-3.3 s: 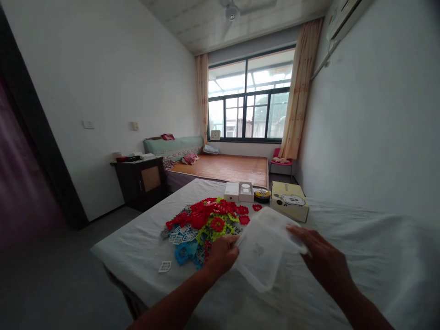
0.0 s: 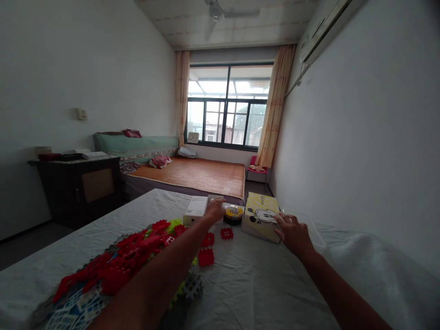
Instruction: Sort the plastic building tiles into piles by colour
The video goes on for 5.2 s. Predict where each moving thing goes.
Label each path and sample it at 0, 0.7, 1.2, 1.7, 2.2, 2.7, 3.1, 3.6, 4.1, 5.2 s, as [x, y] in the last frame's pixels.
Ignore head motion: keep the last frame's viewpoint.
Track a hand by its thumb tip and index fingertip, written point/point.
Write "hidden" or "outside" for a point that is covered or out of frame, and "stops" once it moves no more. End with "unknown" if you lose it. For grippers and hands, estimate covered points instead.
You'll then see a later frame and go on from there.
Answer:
pile of colourful plastic tiles: [131, 270] [131, 270] [131, 270] [131, 270] [130, 299] [147, 311] [172, 317] outside [176, 315] [218, 304]
right hand: [279, 227]/[273, 216] [233, 213]/[229, 211] [310, 245]/[311, 230] [266, 245]/[261, 238] [153, 293]/[165, 251] [168, 301]/[181, 254] [220, 303]/[222, 268] [238, 297]/[235, 266] outside/[50, 326] outside

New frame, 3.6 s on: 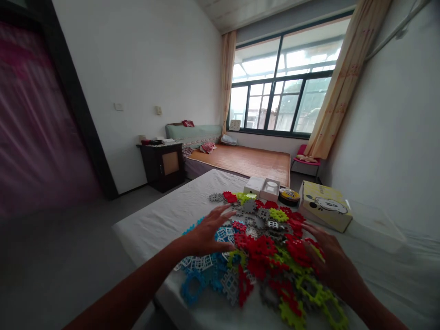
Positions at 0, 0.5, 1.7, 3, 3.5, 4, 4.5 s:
pile of colourful plastic tiles: [258, 257] [249, 246] [285, 252] [277, 245] [275, 241] [279, 246] [291, 261]
left hand: [234, 252]/[236, 213] [193, 302]/[193, 243] [244, 225]/[250, 228] [235, 208]/[236, 199] [246, 188]/[246, 194] [264, 205]/[263, 205] [233, 231]/[230, 218]
right hand: [305, 246]/[301, 228] [192, 233]/[189, 228] [218, 299]/[216, 285] unknown

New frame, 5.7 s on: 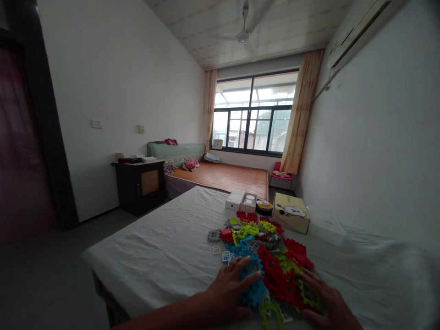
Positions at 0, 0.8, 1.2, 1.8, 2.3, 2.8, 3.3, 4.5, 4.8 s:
pile of colourful plastic tiles: [265, 261] [257, 252] [250, 250] [265, 255] [258, 252] [255, 247] [246, 243] [245, 245] [243, 249]
red toothed tile: hidden hidden hidden hidden hidden hidden [293, 263] [296, 281] [296, 281]
left hand: outside/[260, 275] [233, 217]/[233, 214] [252, 214]/[254, 219] [274, 281]/[284, 266] [253, 300]/[268, 296] [250, 254]/[249, 255] [290, 306]/[285, 290] [287, 297]/[277, 288] [285, 296]/[277, 291]
right hand: [305, 306]/[298, 275] [265, 209]/[263, 209] [249, 215]/[250, 219] [302, 263]/[294, 245] [294, 285]/[288, 253] [310, 244]/[307, 238] [300, 271]/[295, 259] [306, 234]/[298, 227] [292, 234]/[287, 231]

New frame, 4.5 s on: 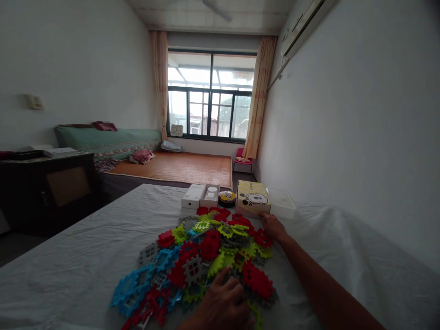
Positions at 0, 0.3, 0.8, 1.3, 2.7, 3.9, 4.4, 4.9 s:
pile of colourful plastic tiles: [203, 261] [200, 266] [196, 271] [201, 268] stops
left hand: [253, 321]/[242, 312] [252, 323]/[242, 317] [237, 287]/[229, 294] [235, 283]/[228, 291] [233, 280]/[227, 291] [237, 282]/[228, 290] [240, 289]/[233, 297] [243, 303]/[240, 309]
right hand: [267, 223]/[259, 217] [255, 229]/[250, 226] [248, 254]/[246, 239] [245, 251]/[241, 248] [258, 223]/[254, 225] [276, 243]/[271, 239] [426, 309]/[431, 301] [387, 289]/[381, 278]

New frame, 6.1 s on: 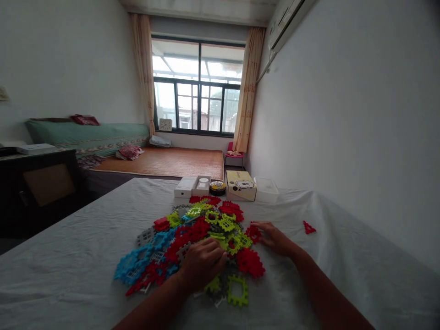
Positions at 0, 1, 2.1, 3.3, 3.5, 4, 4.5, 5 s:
red square tile: [254, 233] hidden [297, 229] stops
red toothed tile: [251, 263] [251, 263] [252, 263] [302, 236] [310, 231] stops
red toothed tile: hidden hidden hidden [246, 257] [246, 257] [243, 256] [297, 224] [301, 226]
left hand: [224, 255]/[223, 260] [209, 245]/[218, 238] [215, 249]/[224, 248] stops
right hand: [261, 237]/[253, 224] [284, 222]/[282, 213] [267, 263]/[256, 245] [293, 226]/[291, 223] [272, 235]/[269, 230] [249, 269]/[240, 257] [300, 219]/[299, 217] [292, 222]/[291, 219]

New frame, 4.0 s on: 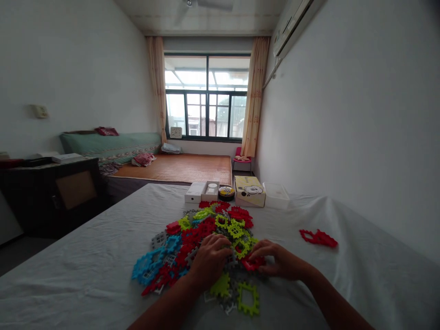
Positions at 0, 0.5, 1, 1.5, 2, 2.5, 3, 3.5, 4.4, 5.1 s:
red toothed tile: [253, 262] [310, 231] [315, 233] [322, 236] stops
red square tile: hidden [259, 267] [259, 267] [260, 263] [270, 234] [325, 235] [328, 237] stops
lime green tile: hidden hidden hidden hidden hidden [242, 247] [242, 247] [240, 249] [241, 239] [273, 224]
right hand: [259, 275]/[250, 263] [314, 226]/[312, 224] [305, 229]/[304, 225] [264, 281]/[254, 264] [272, 234]/[267, 232] [327, 231]/[328, 226] [303, 233]/[299, 228] [249, 260]/[234, 258] [245, 241]/[242, 237] [279, 229]/[274, 223]

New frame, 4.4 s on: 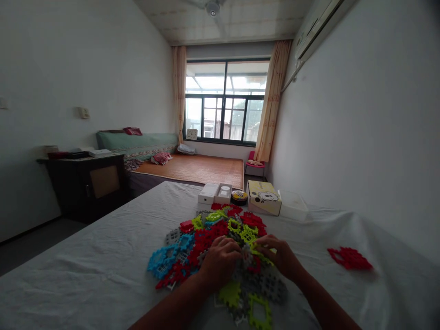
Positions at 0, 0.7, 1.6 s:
lime green tile: [254, 246] [289, 235] [287, 236]
lime green tile: [268, 254] [268, 254] [291, 235]
right hand: [258, 248]/[255, 244] [296, 241]/[290, 233] [291, 233]/[289, 235]

